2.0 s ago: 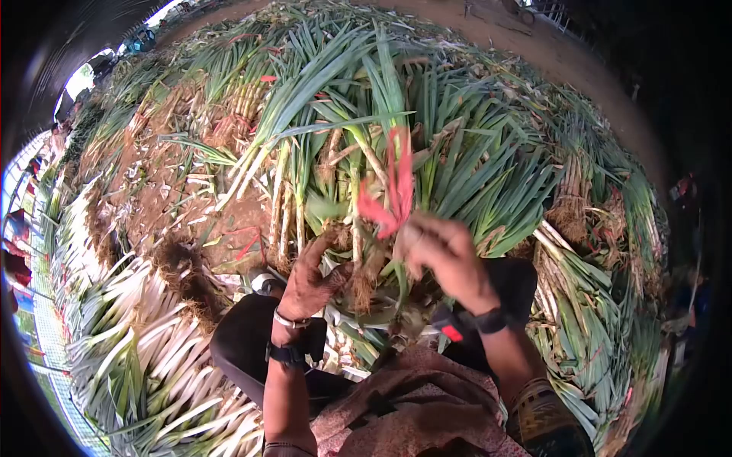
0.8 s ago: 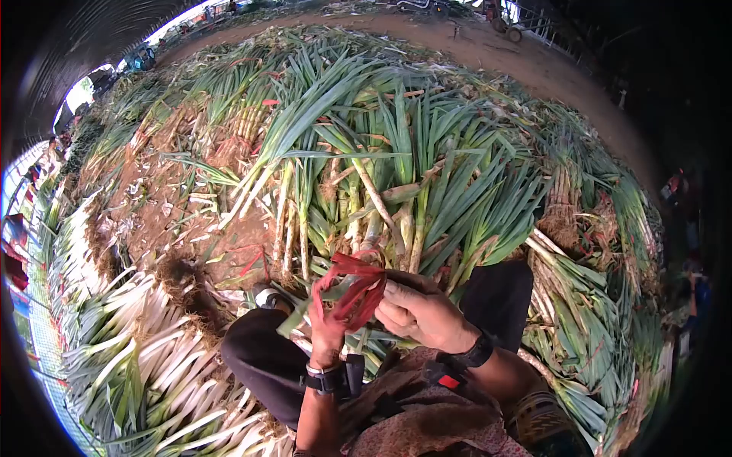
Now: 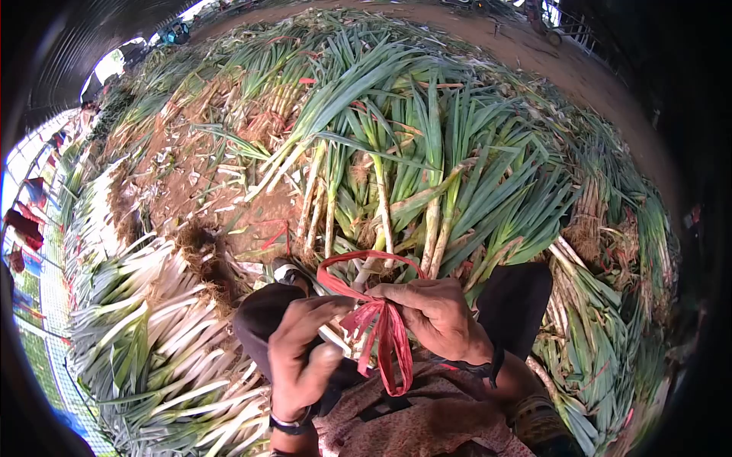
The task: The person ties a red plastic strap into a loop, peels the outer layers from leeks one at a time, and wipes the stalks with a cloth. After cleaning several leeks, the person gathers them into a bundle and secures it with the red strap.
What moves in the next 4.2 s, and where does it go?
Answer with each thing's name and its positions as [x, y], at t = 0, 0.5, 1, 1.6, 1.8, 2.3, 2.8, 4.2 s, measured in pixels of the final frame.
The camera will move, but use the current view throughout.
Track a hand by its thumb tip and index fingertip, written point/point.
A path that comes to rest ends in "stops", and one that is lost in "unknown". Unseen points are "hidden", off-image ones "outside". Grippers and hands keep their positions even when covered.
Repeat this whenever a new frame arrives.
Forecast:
red plastic strap: [377, 308] [359, 317] [409, 343] [403, 311] [409, 313] [385, 290] [393, 295] [377, 296]
left hand: [344, 344]/[341, 316] [313, 308]/[346, 307] [368, 334]/[391, 341] [355, 279]/[381, 278] [359, 285]/[388, 283] [364, 295]/[379, 313] [334, 287]/[358, 298] [340, 303]/[364, 290]
right hand: [392, 304]/[377, 285] [421, 283]/[419, 310] [482, 266]/[494, 312] [457, 254]/[468, 284] [468, 251]/[476, 278] [452, 253]/[450, 249] [431, 259]/[422, 270] [405, 293]/[401, 293]

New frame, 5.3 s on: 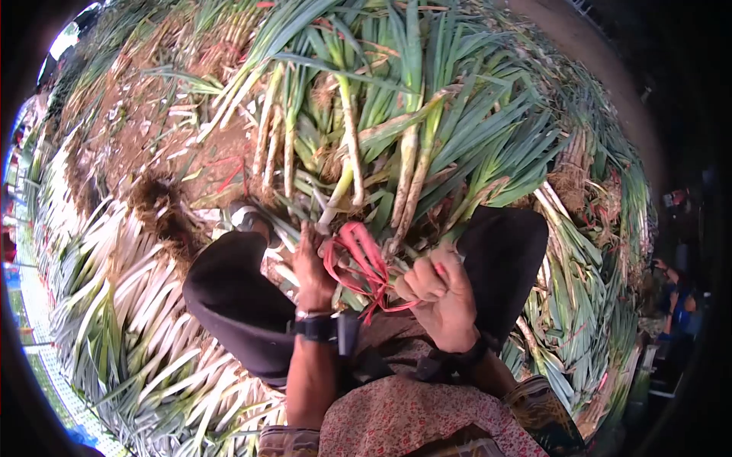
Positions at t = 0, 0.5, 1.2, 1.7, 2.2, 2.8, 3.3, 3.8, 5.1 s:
red plastic strap: [364, 268] [380, 264] [373, 284] [423, 317] [412, 185] [379, 254] [323, 251] [114, 443] hidden
left hand: [301, 226]/[314, 232] [343, 298]/[335, 275] [340, 310]/[373, 335] [401, 406]/[381, 403] [140, 233]/[149, 239] [275, 252]/[282, 247] [161, 281]/[181, 289] unknown
right hand: [451, 242]/[447, 279] [481, 210]/[480, 247] [484, 257]/[465, 301] [510, 362]/[499, 356] [580, 147]/[566, 154] [465, 240]/[458, 245] [501, 188]/[504, 188] [419, 133]/[413, 134] [511, 111]/[506, 109]

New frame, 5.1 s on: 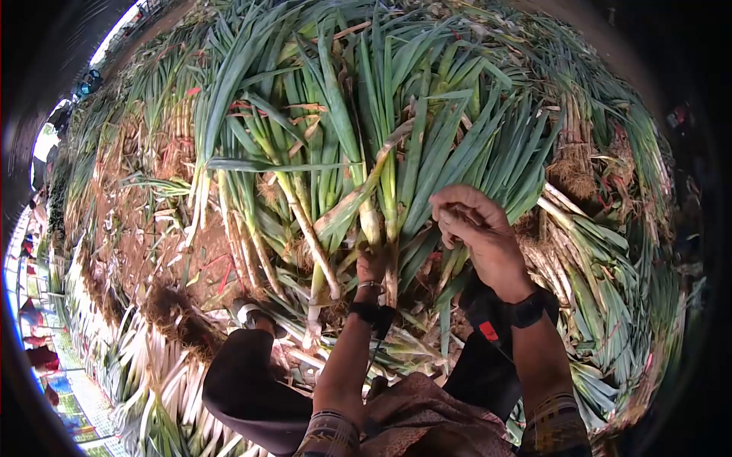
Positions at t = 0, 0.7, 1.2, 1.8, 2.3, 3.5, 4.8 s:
large thick leek: [365, 200] [360, 247] [445, 197] [425, 194] [344, 168] [466, 230] [518, 236]
left hand: [382, 247]/[373, 244] [339, 346]/[364, 338] [399, 335]/[387, 325] [381, 353]/[376, 341] [364, 335]/[355, 326] [427, 274]/[413, 252] [407, 375]/[418, 342]
right hand: [448, 208]/[440, 208] [365, 251]/[345, 225] [438, 216]/[438, 200] [445, 214]/[429, 207] [382, 303]/[396, 305] [457, 209]/[448, 186] [556, 161]/[530, 161]

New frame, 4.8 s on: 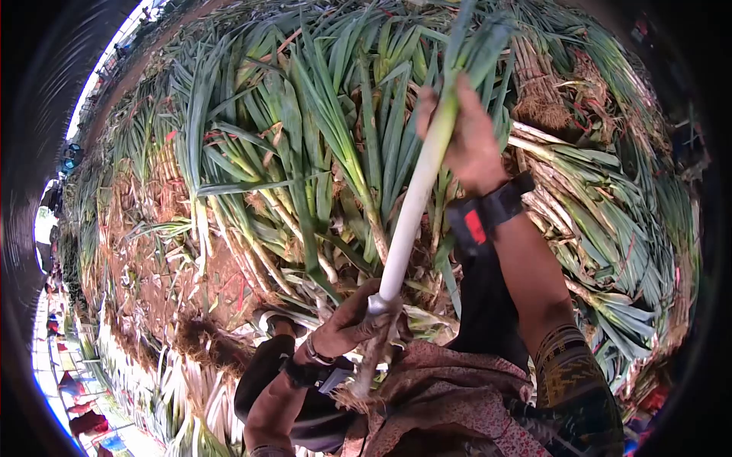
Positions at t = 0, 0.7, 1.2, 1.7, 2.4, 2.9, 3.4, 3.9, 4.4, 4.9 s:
large thick leek: [432, 154] [378, 210] [397, 194] [474, 138] [422, 454] outside [478, 328] [425, 421] [460, 320] [401, 405]
left hand: [382, 318]/[389, 286] [315, 435]/[340, 395] outside [326, 370]/[290, 340] [322, 407]/[299, 393] [287, 430]/[276, 432] [214, 422]/[216, 414] [314, 420]/[290, 418] [224, 444]/[222, 433] [311, 422]/[305, 405]
right hand: [458, 79]/[436, 90] [373, 123]/[377, 130] [423, 83]/[423, 90] [537, 47]/[536, 50] unknown

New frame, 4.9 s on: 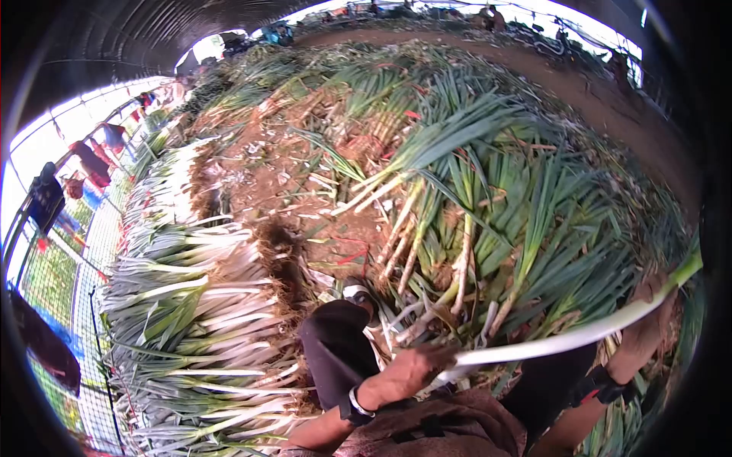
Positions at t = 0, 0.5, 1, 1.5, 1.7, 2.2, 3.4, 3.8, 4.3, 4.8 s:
slender leek: [468, 231] [468, 231] [468, 231] [468, 231] [468, 231] [468, 231] [468, 231] [468, 231] [469, 228] [495, 233]
left hand: [441, 368]/[458, 350] [435, 384]/[448, 359] [445, 396]/[451, 369] [443, 394]/[454, 376] [443, 393]/[452, 377] [404, 354]/[396, 330] [279, 337]/[273, 322] [458, 280]/[456, 269] [476, 251]/[469, 250] [496, 283]/[500, 278]
right hand: [671, 293]/[672, 266] [675, 292]/[672, 276] [675, 295]/[675, 271] [679, 301]/[680, 279] [680, 302]/[683, 274] [683, 307]/[680, 298] [493, 251]/[491, 244] [556, 255]/[553, 264] [566, 250]/[561, 253] [530, 257]/[520, 257]

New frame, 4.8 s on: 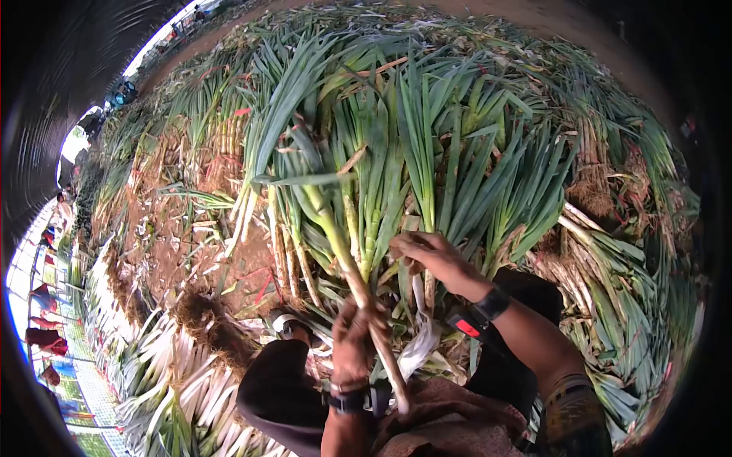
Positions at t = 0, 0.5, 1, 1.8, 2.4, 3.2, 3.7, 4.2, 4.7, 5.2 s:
slender leek: [337, 242] [470, 211] [428, 194] [490, 235] [488, 254] [508, 239] [511, 250] [518, 244] [515, 238] [514, 253]
left hand: [366, 311]/[372, 296] [444, 360]/[445, 342] [401, 301]/[406, 302] [424, 338]/[418, 320] [470, 271]/[467, 264] [490, 275]/[486, 262] [472, 377]/[477, 365] [245, 381]/[226, 359] [460, 315]/[455, 305] [445, 316]/[443, 310]
right hand: [403, 244]/[393, 245] [486, 194]/[468, 192] [427, 317]/[425, 316] [524, 191]/[507, 187] [506, 226]/[494, 219] [534, 201]/[517, 186] [522, 197]/[507, 192] [563, 191]/[546, 181] [533, 199]/[523, 184] [549, 202]/[526, 197]

